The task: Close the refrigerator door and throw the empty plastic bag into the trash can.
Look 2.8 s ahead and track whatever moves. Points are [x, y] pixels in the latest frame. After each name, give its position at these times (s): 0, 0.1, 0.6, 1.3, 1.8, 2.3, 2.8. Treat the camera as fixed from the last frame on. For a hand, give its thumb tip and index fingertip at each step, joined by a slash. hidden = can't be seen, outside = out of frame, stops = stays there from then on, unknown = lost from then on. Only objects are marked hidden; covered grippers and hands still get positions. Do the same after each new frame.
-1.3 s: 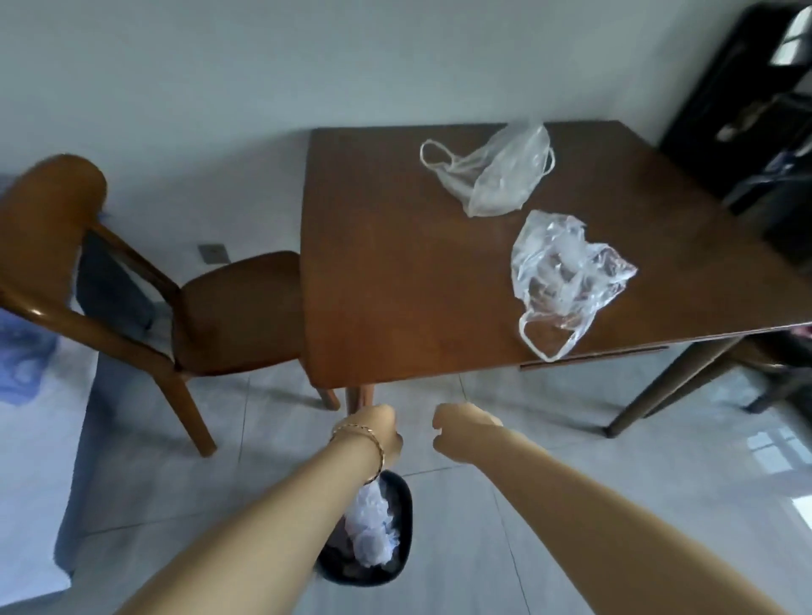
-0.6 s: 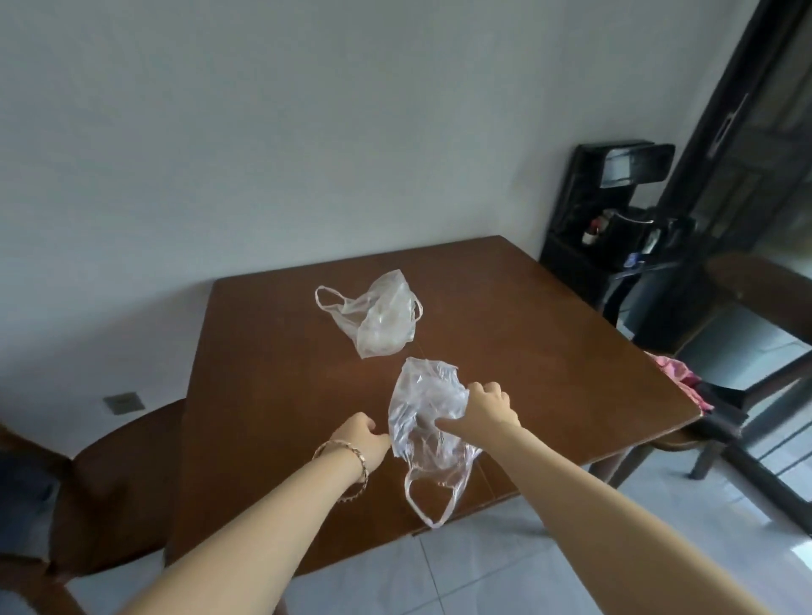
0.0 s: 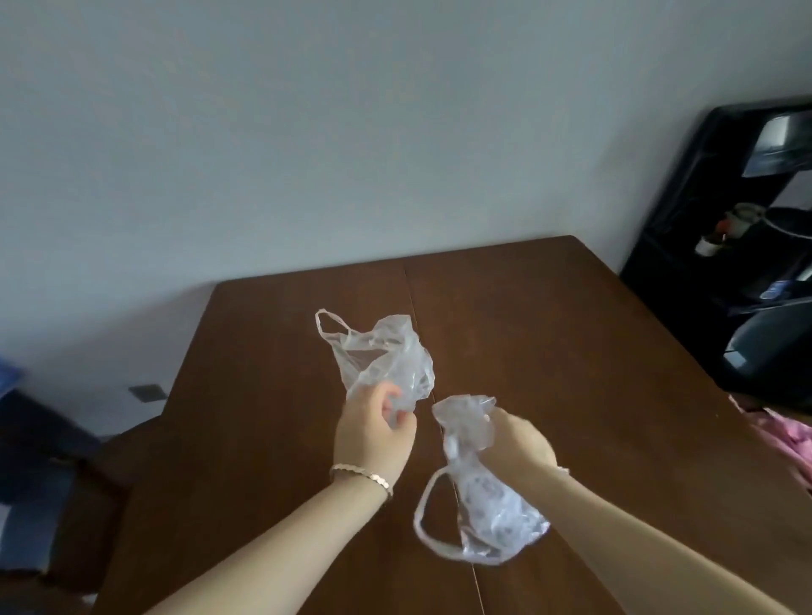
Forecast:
clear crinkled plastic bag: [488, 486] [514, 461] [490, 370] [269, 599] outside outside outside
translucent white plastic bag: [387, 363] [391, 356] [427, 403] [253, 562] outside outside outside
left hand: [404, 404]/[400, 386] [424, 374]/[386, 317] [407, 375]/[420, 366] outside/[157, 565] outside outside outside
right hand: [494, 441]/[489, 417] [523, 417]/[515, 388] [471, 368]/[502, 349] [205, 598]/[192, 597] outside outside outside

